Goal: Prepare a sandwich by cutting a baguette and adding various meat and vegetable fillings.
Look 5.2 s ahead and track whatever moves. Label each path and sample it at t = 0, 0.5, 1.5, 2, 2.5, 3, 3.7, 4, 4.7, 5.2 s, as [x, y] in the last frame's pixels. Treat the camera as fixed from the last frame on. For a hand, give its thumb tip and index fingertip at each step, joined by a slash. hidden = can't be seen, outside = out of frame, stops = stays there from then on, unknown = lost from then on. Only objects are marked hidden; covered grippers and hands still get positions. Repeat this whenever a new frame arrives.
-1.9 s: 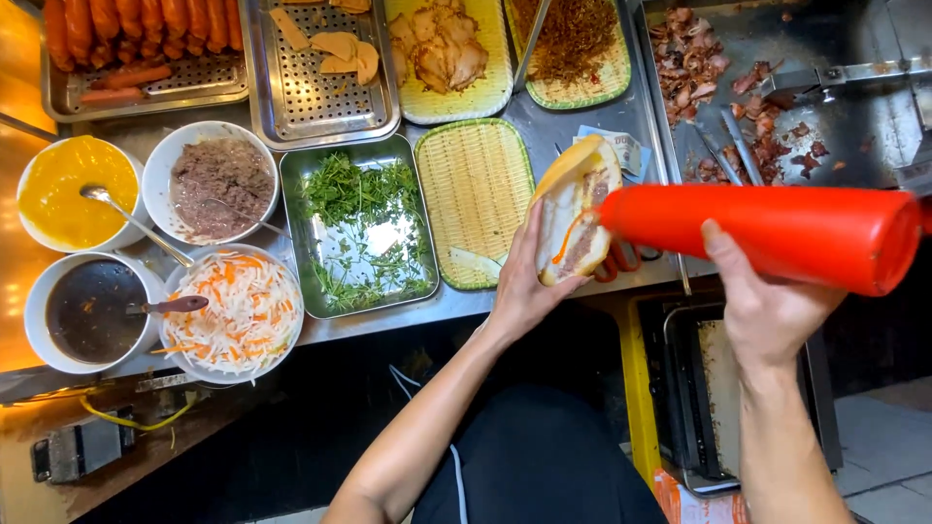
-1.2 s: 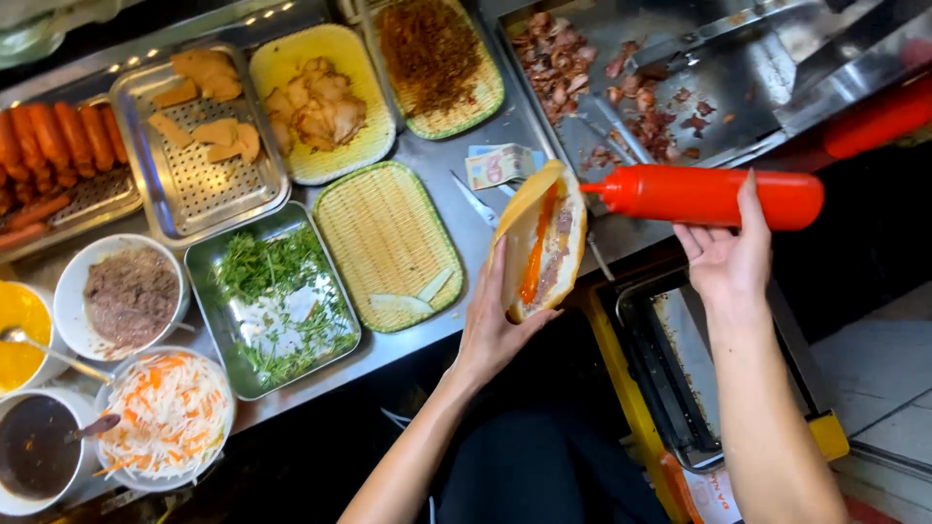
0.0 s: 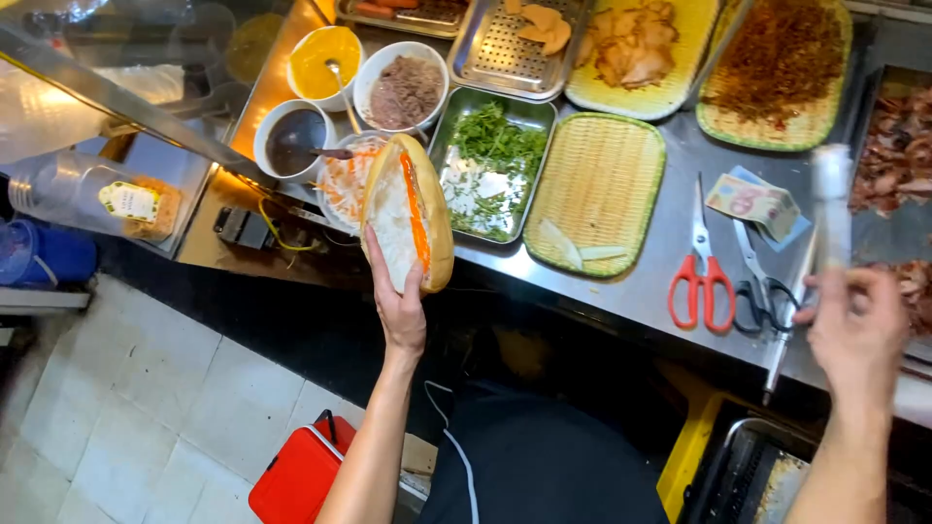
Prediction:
split baguette: [406, 214] [375, 223] [420, 174] [421, 168] [393, 193] [408, 170] [421, 154] [420, 166] [436, 145] [447, 137]
metal tongs: [832, 226] [486, 147] [487, 179] [484, 202] [514, 162] [508, 155] [507, 194] [571, 252] [558, 179] [582, 107]
pale cucumber slice: [559, 242] [559, 242] [559, 242] [559, 242] [559, 242] [559, 242] [559, 242] [546, 239] [468, 161] [460, 159]
first bunch of green herbs: hidden [443, 138] [406, 124] [409, 174] [396, 200] [411, 175] hidden hidden hidden hidden
second bunch of green herbs: hidden hidden hidden hidden [458, 146] [432, 92] [406, 146] [431, 171] [454, 148] [466, 146]
left hand: [420, 264]/[366, 225] [389, 273]/[344, 223] [447, 216]/[387, 166] [445, 230]/[381, 168] [414, 247]/[356, 192] [436, 227]/[376, 169] [453, 218]/[382, 154] [442, 228]/[383, 165] [462, 205]/[398, 139] [460, 194]/[411, 129]
right hand: [823, 271]/[825, 281] [478, 175]/[496, 162] [476, 205]/[501, 181] [475, 227]/[498, 205] [504, 183]/[527, 164] [500, 183]/[522, 165] [505, 223]/[529, 194] [576, 276]/[595, 257] [540, 212]/[576, 191] [585, 134]/[607, 114]

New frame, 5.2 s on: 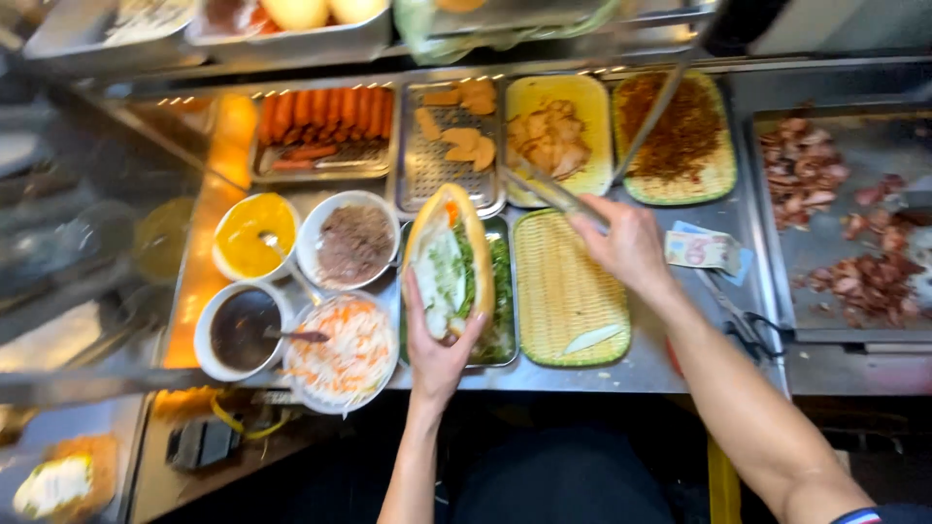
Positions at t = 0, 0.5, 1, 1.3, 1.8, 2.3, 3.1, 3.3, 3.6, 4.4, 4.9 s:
split baguette: [449, 265] [593, 250] [680, 240] [733, 242] [749, 179] [764, 161] [716, 174] [721, 175] stops
metal tongs: [553, 194] [818, 238] [795, 190] [792, 171] [858, 183] [821, 230] [786, 177] [813, 165] [797, 171] [789, 171] [768, 166]
pale cucumber slice: [441, 269] [582, 251] [649, 247] [699, 249] [733, 187] hidden hidden hidden hidden hidden hidden
second bunch of green herbs: [465, 265] [606, 258] [680, 246] [730, 256] [762, 186] hidden hidden hidden hidden hidden hidden
portion of grilled meat pieces: hidden hidden hidden [778, 142] [829, 128] [769, 141] [718, 155] [724, 157] stops
left hand: [482, 317]/[407, 269] [601, 311]/[552, 235] [698, 299]/[639, 230] [757, 296]/[686, 229] [760, 230]/[710, 162] [779, 223]/[720, 150] [738, 228]/[673, 162] [742, 228]/[680, 163] [739, 230]/[682, 164] [743, 227]/[677, 167] [746, 232]/[679, 170]
right hand: [574, 219]/[585, 196] [811, 268]/[842, 255] [794, 229]/[818, 198] [796, 199]/[817, 177] [870, 213]/[873, 195] [829, 268]/[849, 236] [796, 199]/[799, 188] [814, 189]/[829, 173] [805, 203]/[821, 180] [799, 200]/[814, 175] [776, 194]/[786, 175]

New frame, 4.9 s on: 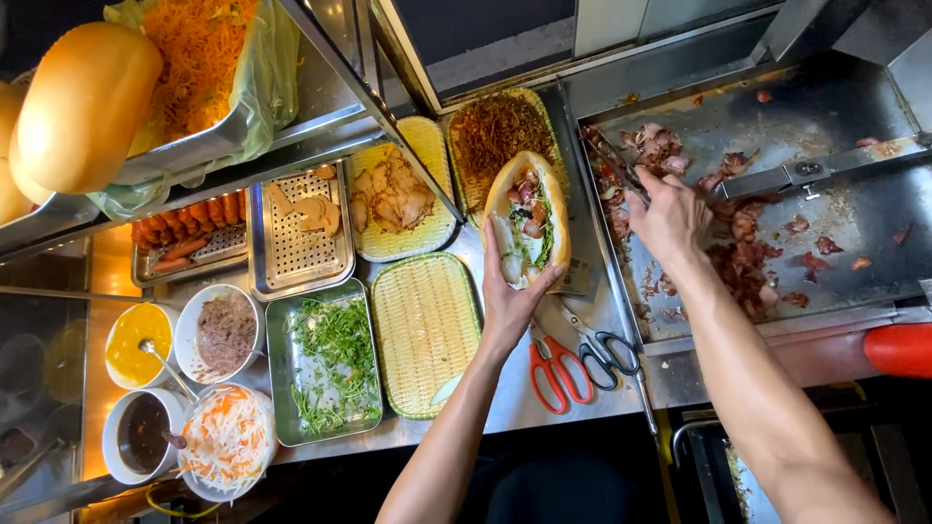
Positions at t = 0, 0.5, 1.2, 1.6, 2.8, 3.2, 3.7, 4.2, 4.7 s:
split baguette: [527, 221] [556, 189] [533, 194] [533, 215] [351, 325] [319, 310] stops
metal tongs: [617, 166] [660, 189] [655, 214] [651, 166] [440, 222] [442, 246] [428, 264] [440, 256] [395, 280]
portion of grilled meat pieces: [529, 199] [557, 168] [529, 169] [529, 191] hidden hidden hidden hidden hidden
portion of grilled meat pieces: [597, 143] [607, 130] [548, 216] [545, 236] [369, 343] [332, 328] [328, 325] [341, 323] [335, 320]
small grilled meat piece: hidden hidden hidden [598, 132] [348, 311] [317, 298] [313, 294] stops
slice of roast pork: hidden hidden hidden hidden hidden [371, 248] [371, 248] [383, 251] [320, 263]
left hand: [557, 270]/[484, 217] [589, 240]/[515, 183] [575, 249]/[488, 194] [567, 266]/[488, 212] [395, 366]/[316, 333] [350, 349]/[292, 308] [344, 345]/[288, 307] [356, 342]/[299, 305] [357, 343]/[292, 305]
right hand: [630, 196]/[640, 171] [676, 227]/[688, 197] [661, 258]/[673, 222] [665, 194]/[666, 170] [455, 245]/[460, 217] [452, 265]/[462, 241] [445, 284]/[442, 258] [458, 278]/[459, 249] [411, 307]/[418, 275]

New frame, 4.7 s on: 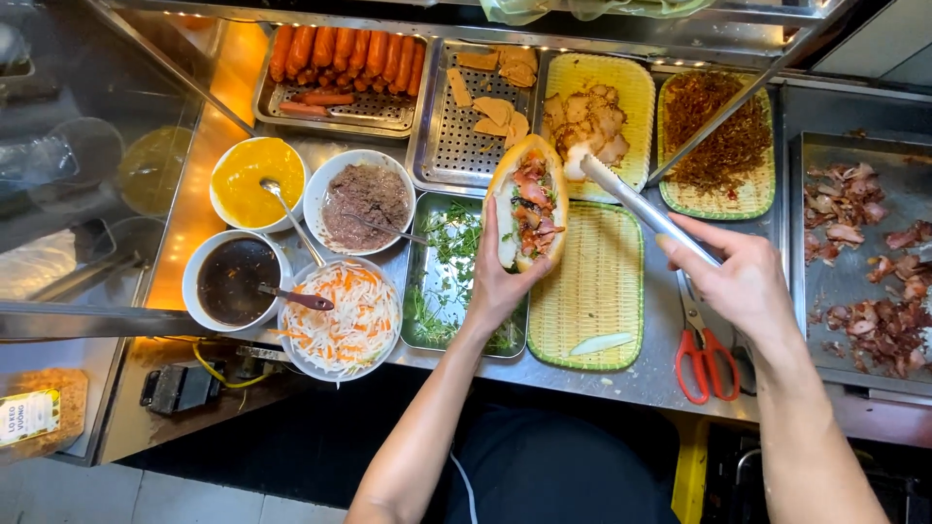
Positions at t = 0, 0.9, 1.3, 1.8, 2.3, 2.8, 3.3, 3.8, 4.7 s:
split baguette: [527, 205] [508, 209] [492, 202] [473, 192] [496, 205] [520, 206] [534, 205] [461, 238] [171, 380]
metal tongs: [647, 213] [651, 193] [607, 211] [561, 226] [605, 146] [608, 159] [647, 184] [565, 277] [356, 341]
portion of grilled meat pieces: [537, 230] [517, 236] [504, 229] hidden hidden hidden hidden hidden hidden
slice of roast pork: [577, 160] [519, 182] [500, 173] [480, 162] [499, 170] [520, 172] [533, 171] [453, 199] [168, 341]
slice of roast pork: hidden [593, 170] [530, 149] [481, 198] [495, 210] [514, 210] [525, 211] [469, 235] [226, 366]
left hand: [552, 264]/[489, 195] [532, 269]/[464, 198] [520, 259]/[452, 193] [510, 250]/[432, 190] [538, 261]/[451, 208] [567, 258]/[475, 211] [577, 267]/[491, 212] [526, 295]/[406, 257] [249, 423]/[132, 407]
right hand: [666, 247]/[674, 216] [665, 229]/[677, 201] [627, 249]/[627, 222] [570, 259]/[583, 222] [624, 169]/[634, 142] [625, 183]/[628, 159] [669, 218]/[676, 182] [601, 310]/[586, 266] [376, 370]/[382, 335]

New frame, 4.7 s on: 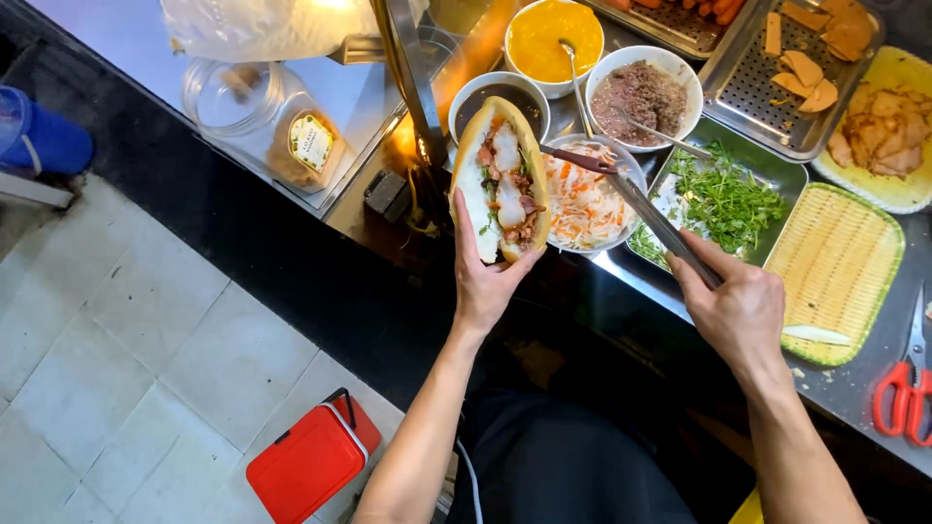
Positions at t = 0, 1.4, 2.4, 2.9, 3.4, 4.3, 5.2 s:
split baguette: [501, 180] [577, 157] [624, 134] [625, 20] outside outside outside
metal tongs: [658, 226] [652, 242] [877, 85] outside outside outside outside
bunch of pickled radish and carrot: [594, 186] [585, 148] [621, 121] [624, 21] outside [631, 14] outside
left hand: [538, 250]/[456, 188] [611, 226]/[527, 149] [662, 209]/[564, 121] [650, 92]/[560, 8] [608, 50]/outside [652, 76]/outside [654, 63]/outside
right hand: [671, 258]/[687, 230] [671, 304]/[689, 258] [827, 174]/[847, 118] outside outside outside outside

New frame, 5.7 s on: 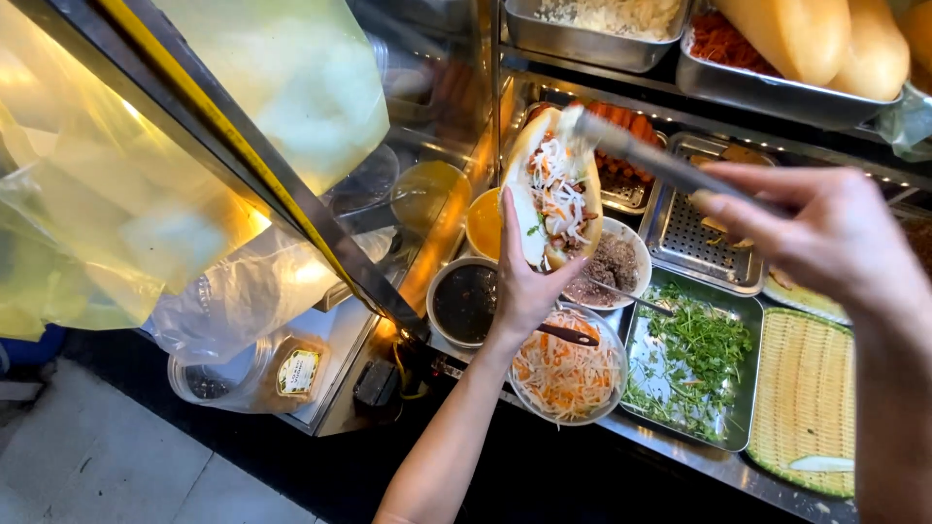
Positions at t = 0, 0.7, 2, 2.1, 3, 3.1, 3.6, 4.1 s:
split baguette: [553, 192] [582, 242] [558, 340] [530, 343] [408, 396] [406, 395] [420, 369] [451, 306]
metal tongs: [677, 172] [694, 319] [743, 422] [750, 408] [635, 442] stops
ladle with brown handle: [553, 330] [553, 330] hidden hidden [503, 303] [501, 294] [550, 262] [590, 313]
bunch of pickled radish and carrot: [558, 189] [586, 237] [565, 346] [539, 348] [418, 409] [416, 408] [430, 381] hidden
pinch of shredded cheese: [572, 125] [589, 223] [563, 315] [538, 319] [412, 375] [409, 374] [417, 347] hidden
left hand: [588, 260]/[503, 186] [619, 309]/[535, 236] [558, 383]/[510, 340] [537, 389]/[484, 344] [355, 465]/[370, 401] [355, 464]/[369, 401] [381, 426]/[385, 373] [397, 355]/[415, 301]
right hand: [712, 211]/[710, 178] [717, 369]/[724, 315] [741, 451]/[743, 396] [746, 441]/[757, 394] [523, 317]/[525, 304] [519, 320]/[520, 304] [591, 273]/[586, 264] [665, 335]/[653, 334]

